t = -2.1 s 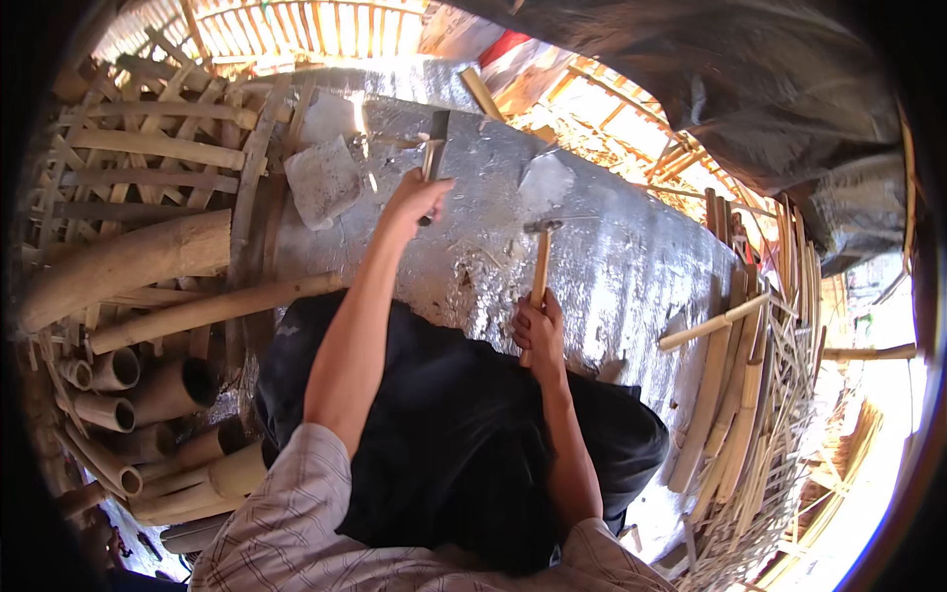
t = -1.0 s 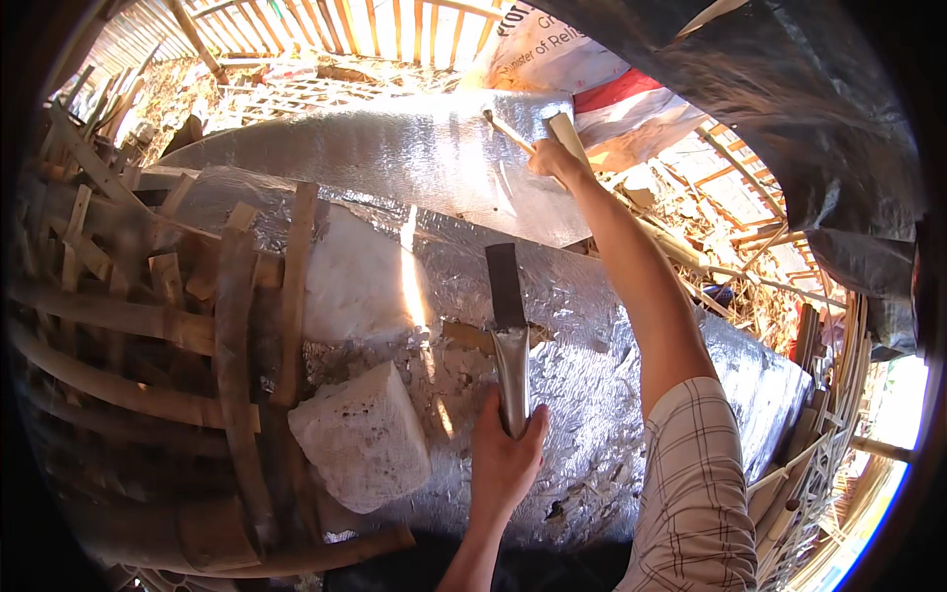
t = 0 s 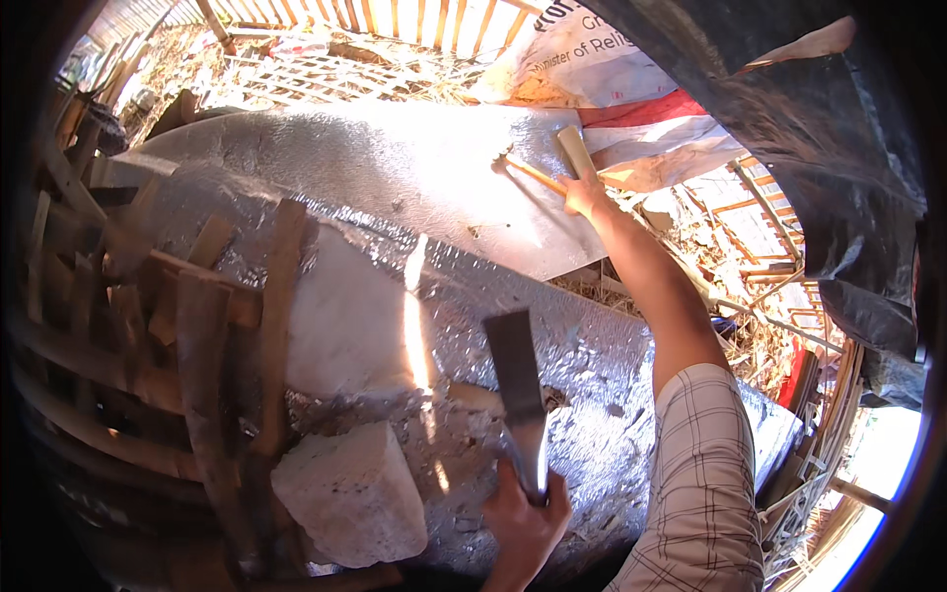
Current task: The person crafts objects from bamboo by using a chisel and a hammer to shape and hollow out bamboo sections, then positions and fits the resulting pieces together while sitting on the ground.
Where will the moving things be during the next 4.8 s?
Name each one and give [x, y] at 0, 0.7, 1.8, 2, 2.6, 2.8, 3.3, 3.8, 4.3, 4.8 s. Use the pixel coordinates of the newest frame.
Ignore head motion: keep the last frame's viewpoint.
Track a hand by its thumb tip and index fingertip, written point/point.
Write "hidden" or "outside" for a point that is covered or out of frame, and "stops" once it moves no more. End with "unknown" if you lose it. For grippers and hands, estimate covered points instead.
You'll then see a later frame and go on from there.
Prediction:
steel-handled chisel knife: [525, 426] [470, 482] [445, 466] [390, 556] outside outside hidden hidden hidden hidden
wooden-handled hammer: [542, 178] [532, 189] hidden outside hidden outside hidden outside outside outside
short split bamboo piece: [587, 169] [580, 197] hidden hidden hidden hidden hidden hidden hidden hidden
left hand: [550, 471]/[522, 464] [504, 480]/[477, 482] [495, 480]/[478, 474] [445, 565]/[430, 554] outside outside unknown
right hand: [571, 209]/[557, 176] [557, 207]/[554, 207] unknown

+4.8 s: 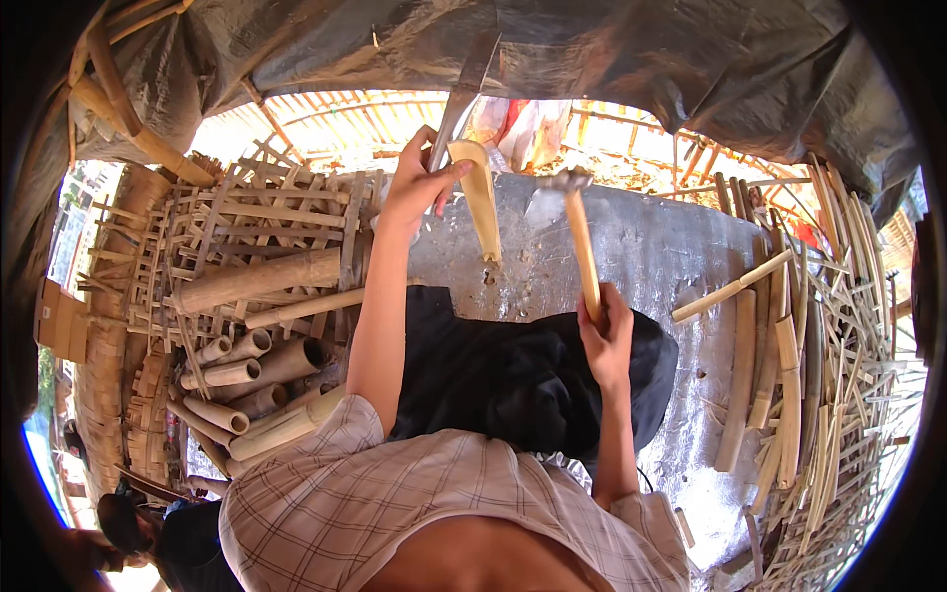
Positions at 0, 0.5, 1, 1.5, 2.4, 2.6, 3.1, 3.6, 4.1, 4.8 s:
steel-handled chisel knife: [456, 112] [453, 116] [400, 157] [392, 159] [412, 163] [425, 152] [413, 162] [414, 166] [429, 178] [425, 184]
wooden-handled hammer: [583, 252] [535, 133] [547, 125] [520, 125] [522, 124] [515, 118] [504, 121] [518, 135] [530, 115] [534, 83]
short split bamboo piece: [479, 200] [480, 192] [474, 177] [456, 168] [458, 172] [460, 170] [449, 172] [459, 198] [464, 218] [457, 217]
left hand: [471, 163]/[452, 152] [456, 173]/[428, 161] [365, 198]/[409, 220] [382, 195]/[391, 227] [415, 185]/[409, 219] [429, 188]/[421, 223] [421, 188]/[411, 220] [412, 196]/[416, 221] [433, 216]/[431, 230] [429, 227]/[413, 246]
right hand: [581, 311]/[587, 304] [486, 182]/[508, 168] [485, 170]/[516, 169] [461, 172]/[494, 168] [468, 173]/[497, 167] [471, 173]/[499, 162] [458, 179]/[487, 175] [469, 185]/[496, 184] [561, 173]/[581, 182] [572, 154]/[599, 165]

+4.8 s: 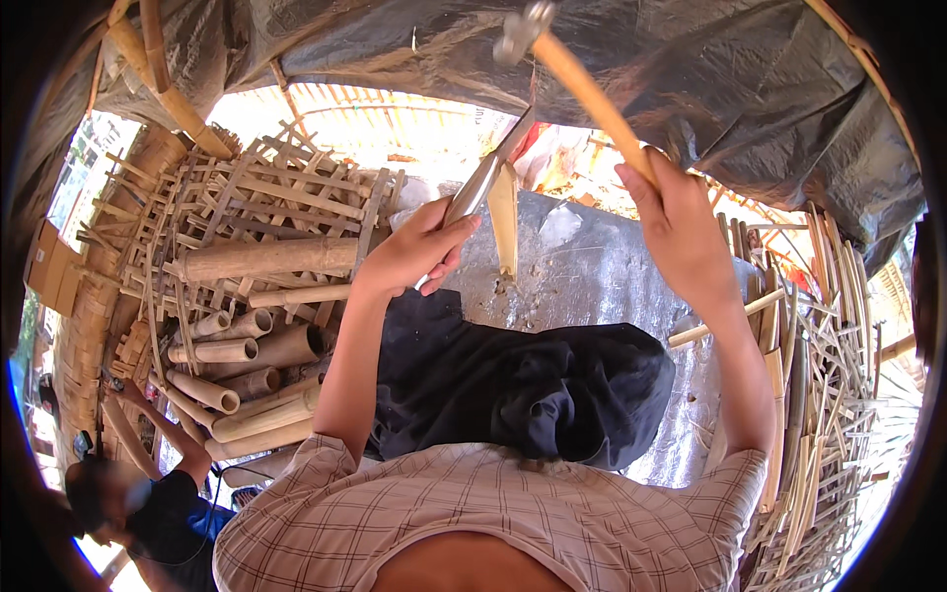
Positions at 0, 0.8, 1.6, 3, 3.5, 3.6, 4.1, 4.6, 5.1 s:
steel-handled chisel knife: [479, 182] [479, 177] [481, 175] [499, 177] [513, 190] [512, 190] [488, 175] stops
wooden-handled hammer: [599, 108] [616, 114] [599, 162] [681, 115] [605, 193] [604, 192] [620, 195] [645, 116] [627, 111]
short split bamboo piece: [505, 218] [504, 214] [505, 208] [521, 208] [531, 215] [529, 214] [515, 207] stops
left hand: [478, 222]/[458, 239] [478, 215]/[458, 229] [482, 214]/[461, 224] [484, 214]/[465, 218] [493, 229]/[470, 227] [491, 230]/[469, 226] [473, 214]/[456, 211] [475, 217]/[461, 209] [467, 212]/[456, 198]
right hand: [624, 174]/[642, 187] [640, 190]/[658, 204] [638, 209]/[651, 212] [661, 186]/[665, 193] [632, 228]/[643, 226] [638, 225]/[651, 225] [644, 246]/[662, 248] [647, 189]/[658, 197] [624, 178]/[637, 187]

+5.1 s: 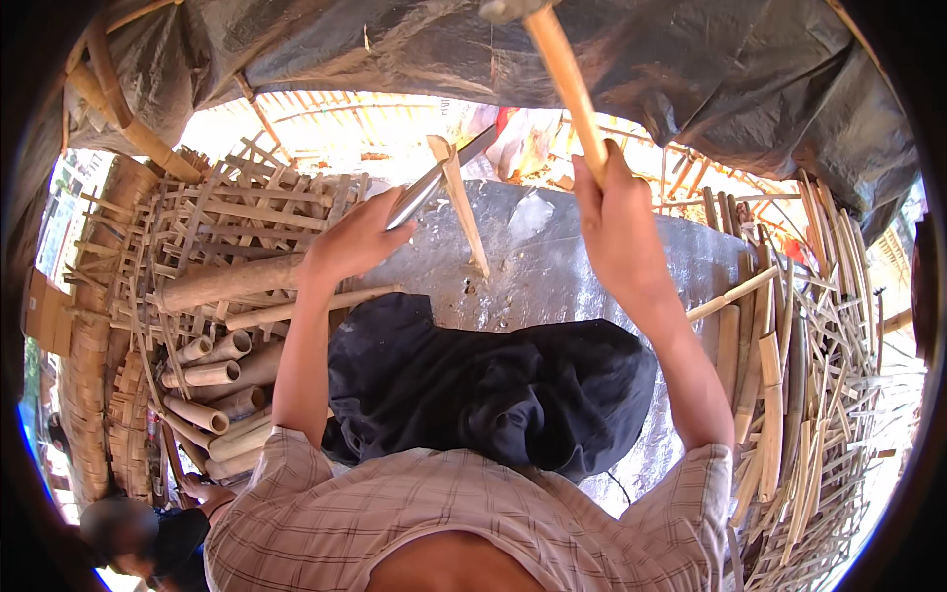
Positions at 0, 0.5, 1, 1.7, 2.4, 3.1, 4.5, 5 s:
steel-handled chisel knife: [431, 181] [454, 183] [439, 187] [446, 187] [469, 214] [524, 330] [433, 299] [465, 340]
wooden-handled hammer: [571, 93] [554, 174] [558, 192] [586, 116] [553, 232] [632, 343] [595, 332] [498, 349]
short split bamboo piece: [462, 206] [478, 201] [465, 203] [467, 199] [490, 208] [544, 297] [448, 271] [478, 302]
left hand: [410, 223]/[400, 208] [431, 222]/[418, 208] [423, 228]/[408, 219] [422, 232]/[412, 216] [441, 255]/[430, 233] [516, 375]/[510, 362] [459, 344]/[446, 343] [475, 392]/[496, 362]
right hand: [572, 171]/[591, 180] [590, 205]/[602, 206] [585, 226]/[600, 222] [577, 190]/[591, 195] [560, 278]/[573, 284] [612, 357]/[610, 369] [591, 333]/[597, 343] [482, 386]/[473, 380]

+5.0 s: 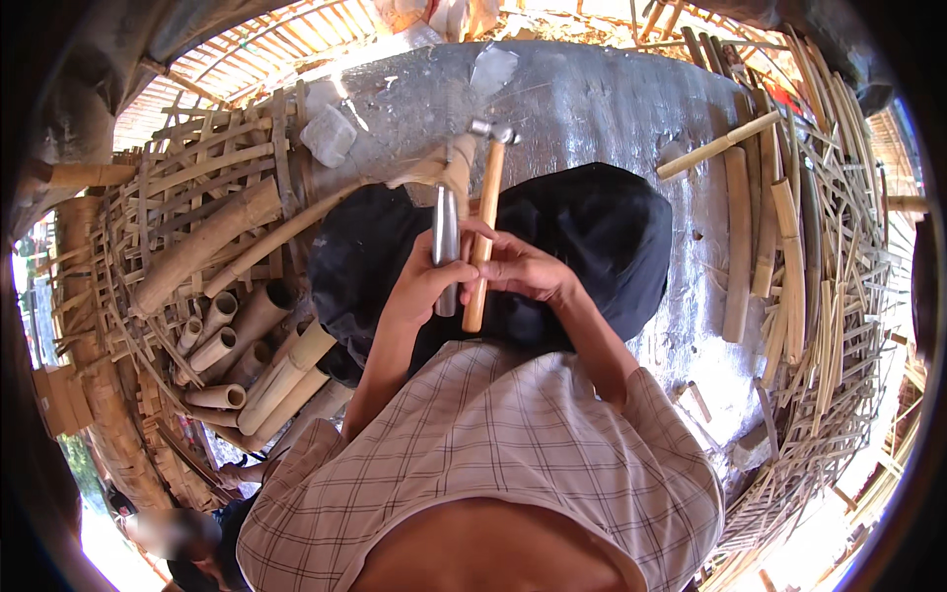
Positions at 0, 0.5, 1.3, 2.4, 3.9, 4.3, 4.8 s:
steel-handled chisel knife: [445, 219] [484, 260] [490, 260] [476, 254] [478, 270] stops
wooden-handled hammer: [487, 219] [501, 263] [487, 286] [437, 339] stops
short split bamboo piece: [448, 170] [480, 219] [483, 239] [473, 232] stops
small black device with cable: hidden hidden hidden [568, 409] [587, 406] [596, 400] [599, 394]
left hand: [472, 276]/[488, 235] [477, 318]/[509, 288] [465, 328]/[481, 306] [446, 321]/[464, 287] [444, 325]/[465, 294] [452, 325]/[474, 301] [448, 325]/[469, 294]
right hand: [480, 267]/[467, 262] [483, 324]/[475, 284] [580, 352]/[599, 323] [522, 443]/[541, 427] [578, 430]/[602, 413] [584, 427]/[610, 402] [591, 417]/[622, 386]

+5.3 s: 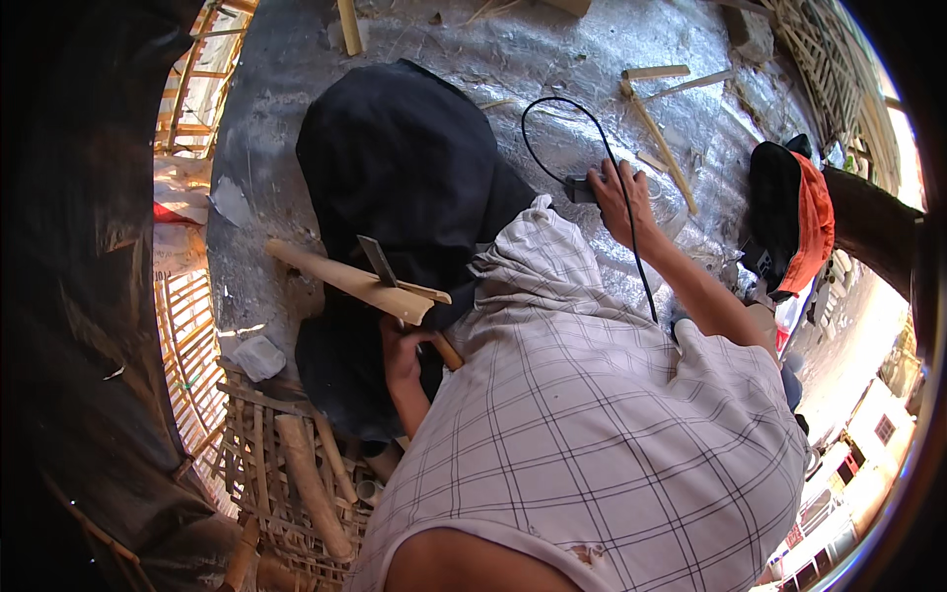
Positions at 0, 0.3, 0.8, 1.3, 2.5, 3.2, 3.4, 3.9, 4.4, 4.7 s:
steel-handled chisel knife: [389, 281] [393, 279] [390, 285] [383, 285] [351, 292] [237, 345] [215, 357] [218, 357] [225, 344] [226, 351]
wooden-handled hammer: [442, 348] [444, 348] [444, 349] [440, 349] [362, 285] [267, 293] [263, 243] [215, 311] [252, 352] [241, 333]
short split bamboo piece: [355, 283] [358, 279] [355, 284] [350, 284] [322, 293] [201, 347] [187, 360] [194, 349] [211, 340] [217, 332]
small black device with cable: [587, 189] [586, 193] [570, 208] [572, 212] [571, 281] hidden hidden hidden hidden hidden
left hand: [427, 336]/[412, 298] [430, 334]/[416, 297] [431, 338]/[412, 298] [427, 339]/[407, 296] [418, 327]/[394, 298] [264, 336]/[246, 309] [240, 350]/[233, 333] [240, 360]/[241, 348] [263, 367]/[247, 366] [264, 389]/[254, 388]
right hand: [609, 197]/[596, 172] [604, 206]/[603, 186] [584, 225]/[573, 192] [591, 227]/[578, 195] [432, 294]/[392, 267] [326, 303]/[302, 298] [315, 256]/[291, 248] [258, 298]/[238, 288] [289, 330]/[269, 323] [292, 320]/[271, 308]

